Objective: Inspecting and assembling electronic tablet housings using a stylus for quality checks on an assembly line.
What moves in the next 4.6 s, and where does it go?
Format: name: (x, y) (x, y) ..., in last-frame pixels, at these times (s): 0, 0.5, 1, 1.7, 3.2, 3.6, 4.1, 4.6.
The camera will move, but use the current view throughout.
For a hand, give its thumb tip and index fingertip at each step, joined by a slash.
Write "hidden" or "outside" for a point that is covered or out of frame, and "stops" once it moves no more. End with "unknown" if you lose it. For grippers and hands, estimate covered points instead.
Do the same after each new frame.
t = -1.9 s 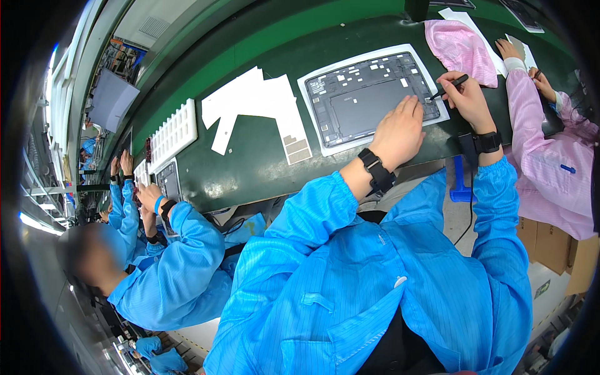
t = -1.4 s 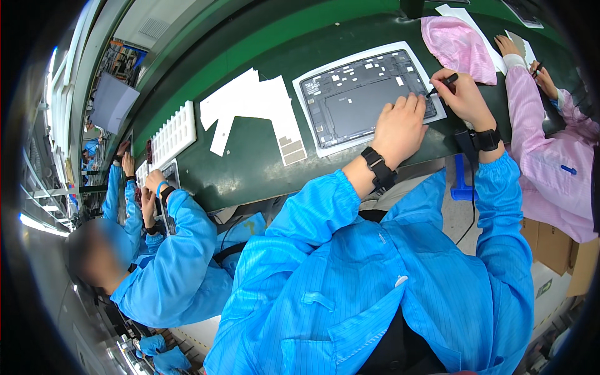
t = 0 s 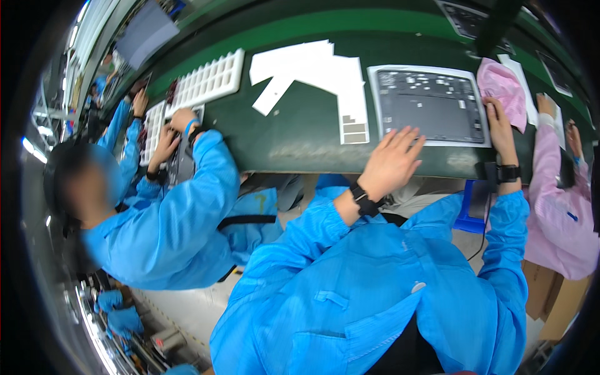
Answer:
black stylus tool: hidden (462, 96) (373, 103) (384, 94) (481, 86) stops
left hand: (415, 160)/(420, 136) (358, 134)/(352, 110) (360, 136)/(346, 109) (358, 137)/(345, 108) (456, 110)/(461, 93) (455, 110)/(460, 96) (458, 106)/(457, 98) (452, 104)/(454, 99)
right hand: (489, 105)/(484, 100) (474, 88)/(454, 88) (363, 104)/(367, 106) (375, 90)/(372, 90) (476, 83)/(474, 85) (477, 84)/(475, 85) (476, 83)/(475, 87) (481, 82)/(478, 83)

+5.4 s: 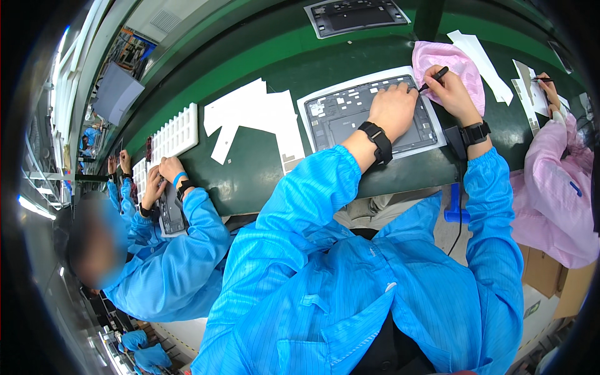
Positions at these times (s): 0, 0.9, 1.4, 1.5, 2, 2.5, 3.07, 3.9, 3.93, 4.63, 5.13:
black stylus tool: (433, 79) (474, 94) (430, 110) (430, 112) (408, 96) (442, 132) (442, 135) (429, 120) (429, 131) (446, 137) (343, 139)
dark tablet housing on white liner: (369, 117) (369, 117) (363, 120) (363, 116) (261, 48) (219, 59) (166, 206) stops
dark tablet housing on white liner: (356, 16) (356, 16) (356, 16) (356, 16) (356, 16) (356, 16) (308, 16) (365, 53) (378, 69) (372, 146) (362, 147)
left hand: (407, 107)/(408, 99) (391, 108)/(390, 95) (315, 128)/(314, 132) (310, 116)/(310, 126) (227, 43)/(239, 45) (191, 68)/(194, 72) (286, 33)/(284, 35) (265, 47)/(281, 59) (280, 59)/(294, 71) (318, 162)/(313, 154) (306, 174)/(293, 149)
right hand: (427, 80)/(427, 80) (461, 89)/(456, 100) (430, 115)/(438, 116) (432, 118)/(439, 118) (396, 91)/(411, 103) (437, 127)/(446, 133) (435, 130)/(444, 133) (440, 98)/(409, 95) (453, 110)/(427, 106) (441, 136)/(450, 139) (337, 126)/(336, 140)

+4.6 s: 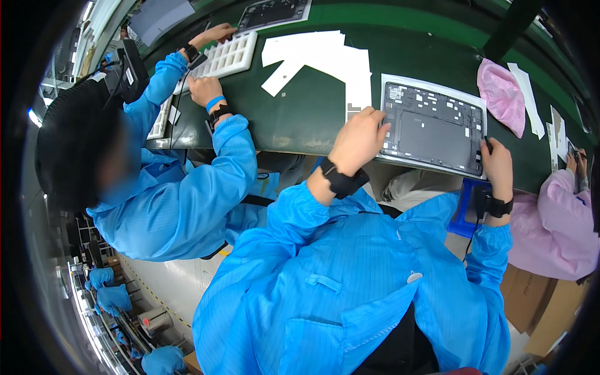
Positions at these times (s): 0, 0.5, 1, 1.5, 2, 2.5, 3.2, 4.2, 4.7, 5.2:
black stylus tool: (488, 144) (418, 109) (389, 114) (389, 113) (419, 118) (417, 136) (417, 138) (381, 112) (382, 109) (432, 103)
left hand: (383, 124)/(378, 116) (363, 133)/(358, 105) (365, 133)/(359, 108) (366, 133)/(360, 110) (361, 129)/(357, 110) (378, 149)/(380, 131) (385, 159)/(386, 136) (358, 131)/(353, 105) stops
right hand: (486, 141)/(490, 147) (417, 96)/(409, 109) (379, 107)/(382, 114) (378, 106)/(381, 112) (413, 107)/(410, 109) (411, 127)/(409, 128) (409, 128)/(408, 130) (371, 102)/(375, 115) (374, 100)/(376, 112) (426, 91)/(421, 91)

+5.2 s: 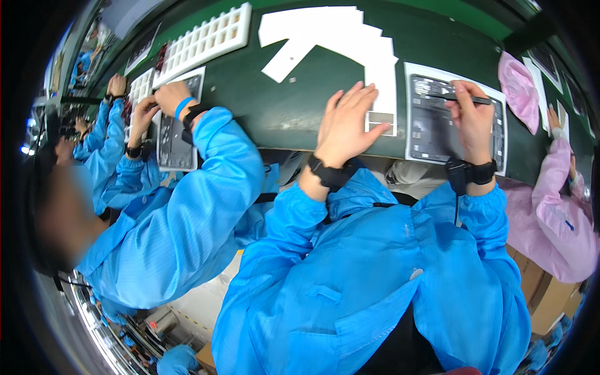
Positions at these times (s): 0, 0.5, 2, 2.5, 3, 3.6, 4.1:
black stylus tool: (461, 98) (515, 120) (512, 116) (512, 116) (512, 116) (527, 122) (526, 136)
left hand: (383, 124)/(375, 93) (463, 119)/(461, 100) (485, 133)/(488, 122) (486, 136)/(489, 123) (486, 136)/(486, 125) (485, 137)/(482, 123) (491, 136)/(490, 120)
right hand: (457, 85)/(450, 83) (514, 111)/(509, 109) (509, 108)/(505, 109) (508, 109)/(504, 110) (508, 109)/(504, 109) (519, 107)/(514, 115) (526, 126)/(520, 127)

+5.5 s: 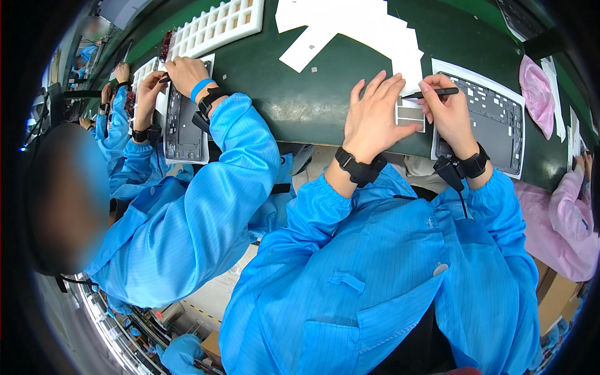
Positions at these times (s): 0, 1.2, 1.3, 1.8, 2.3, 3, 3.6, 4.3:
black stylus tool: (431, 93) (531, 160) (530, 161) (530, 161) (543, 169) (515, 141) (507, 156) (512, 162)
dark tablet housing on white liner: (479, 120) (479, 120) (479, 120) (479, 120) (479, 120) (484, 110) outside outside
left hand: (415, 126)/(404, 82) (493, 172)/(510, 152) (495, 170)/(510, 151) (503, 167)/(513, 150) (504, 171)/(513, 150) (458, 70)/(447, 75) outside outside
right hand: (423, 86)/(421, 90) (529, 154)/(525, 153) (527, 154)/(523, 153) (528, 153)/(525, 154) (549, 157)/(541, 160) (515, 142)/(517, 145) (506, 148)/(509, 154) (511, 153)/(514, 161)

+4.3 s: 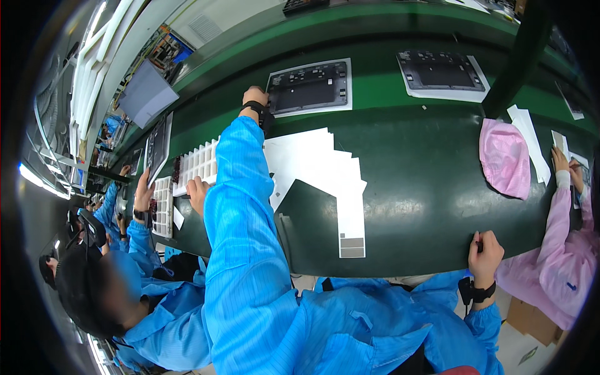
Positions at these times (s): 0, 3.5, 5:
black stylus tool: (480, 245) hidden (372, 227)
dark tablet housing on white liner: (308, 87) (260, 169) (260, 169)
left hand: (266, 95)/(262, 94) (273, 254)/(276, 245) (360, 243)/(351, 216)

